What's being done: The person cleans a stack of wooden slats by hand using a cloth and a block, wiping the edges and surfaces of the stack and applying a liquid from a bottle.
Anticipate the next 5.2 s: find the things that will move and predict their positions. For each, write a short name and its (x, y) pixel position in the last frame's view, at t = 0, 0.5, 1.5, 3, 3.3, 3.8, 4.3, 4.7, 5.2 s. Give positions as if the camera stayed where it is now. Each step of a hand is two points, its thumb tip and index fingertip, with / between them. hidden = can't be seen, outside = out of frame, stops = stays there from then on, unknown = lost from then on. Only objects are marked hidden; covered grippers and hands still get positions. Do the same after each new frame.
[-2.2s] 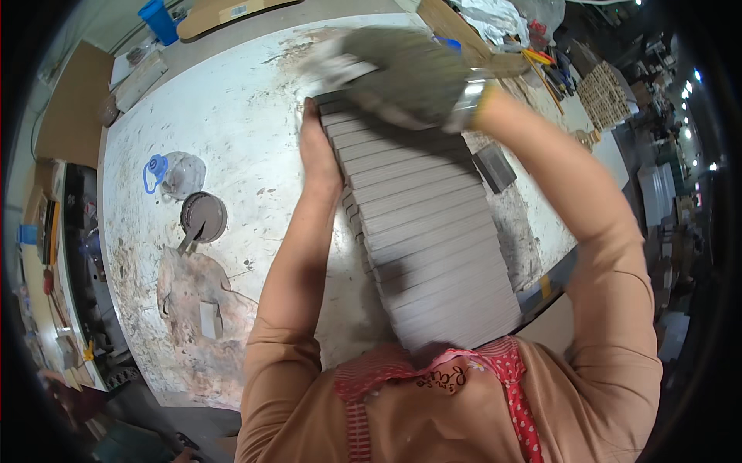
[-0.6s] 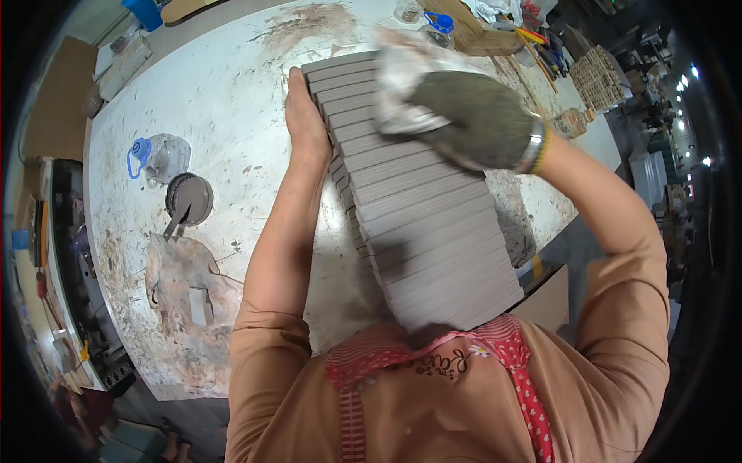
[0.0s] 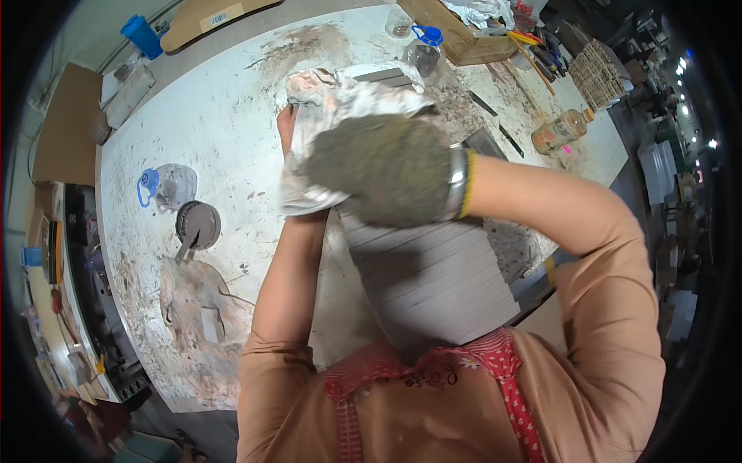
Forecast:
stained white wiping cloth: (329, 118) (399, 107) (334, 82) (407, 67) (410, 66) (351, 85) stops
stack of grey wooden slats: (412, 220) (397, 214) (401, 217) (394, 205) (398, 199) (407, 202) (406, 186) (406, 193) (408, 196)
left hand: (299, 102)/(321, 90) (292, 111)/(299, 99) (295, 113)/(306, 100) (285, 99)/(311, 96) (292, 100)/(320, 106) (301, 86)/(306, 82) stops
right hand: (361, 179)/(332, 161) (428, 160)/(401, 137) (370, 94)/(371, 94) (401, 77)/(401, 70) (414, 76)/(398, 64) (378, 87)/(355, 60) unknown

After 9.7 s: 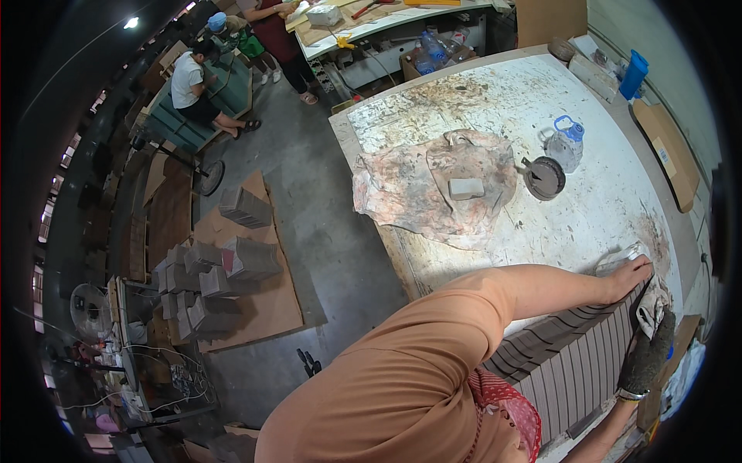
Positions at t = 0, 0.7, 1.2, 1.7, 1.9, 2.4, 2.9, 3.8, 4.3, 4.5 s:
stained white wiping cloth: (653, 307) (650, 324) (647, 283) (641, 244) (664, 318) (660, 312) (659, 347) (634, 402) (634, 386) (602, 423)
stack of grey wooden slats: (568, 368) (562, 369) (555, 378) (574, 360) (581, 370) (573, 368) (568, 362) (568, 350) (565, 350) (560, 347)
left hand: (647, 267)/(645, 272) (642, 276)/(647, 272) (646, 288)/(644, 290) (642, 256)/(651, 264) (651, 277)/(654, 283) (644, 259)/(645, 285) (643, 256)/(641, 286) (644, 247)/(643, 262) (650, 263)/(647, 261) (653, 262)/(648, 261)
right hand: (650, 329)/(666, 308) (647, 341)/(663, 322) (653, 308)/(664, 295) (653, 263)/(658, 248) (663, 318)/(671, 307) (647, 325)/(655, 318) (657, 352)/(663, 352) (649, 403)/(653, 393) (639, 384)/(648, 376) (613, 424)/(623, 417)

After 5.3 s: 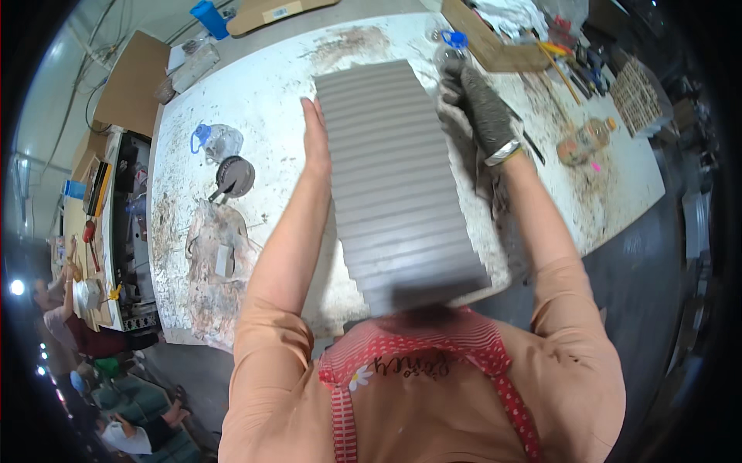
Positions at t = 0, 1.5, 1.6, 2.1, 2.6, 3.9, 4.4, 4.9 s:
stained white wiping cloth: (461, 110) (495, 176) (495, 157) (531, 165) (567, 179) (620, 178) (547, 236) (541, 234)
stack of grey wooden slats: (394, 185) (397, 210) stops
left hand: (298, 99)/(335, 90) (324, 171)/(298, 124) (348, 239)/(334, 186) (277, 213)/(287, 183) (577, 136)/(568, 132) (632, 52)/(611, 42) (503, 289)/(505, 280) (519, 265)/(522, 259)
right hand: (461, 69)/(445, 65) (467, 109)/(478, 82) (497, 148)/(516, 122) (570, 153)/(566, 141) (585, 187)/(587, 159) (689, 207)/(688, 184) (580, 270)/(576, 263) (568, 269)/(569, 234)

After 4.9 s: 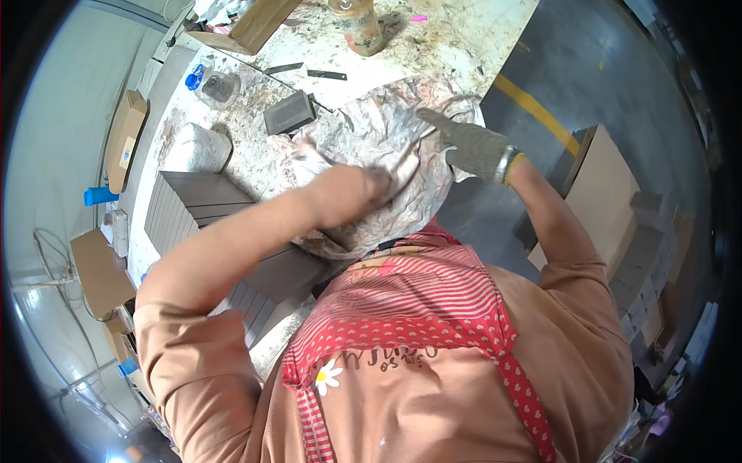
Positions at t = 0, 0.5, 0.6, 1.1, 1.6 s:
stained white wiping cloth: (377, 150) (375, 144) (352, 150) (363, 97) (374, 135)
left hand: (369, 202)/(377, 191) (335, 213)/(365, 182) (259, 128)/(273, 102) (277, 179)/(299, 160) (327, 162)/(323, 146)
right hand: (453, 151)/(423, 116) (469, 103)/(453, 79) (452, 80)/(437, 51) (451, 114)/(430, 83) (459, 168)/(444, 129)

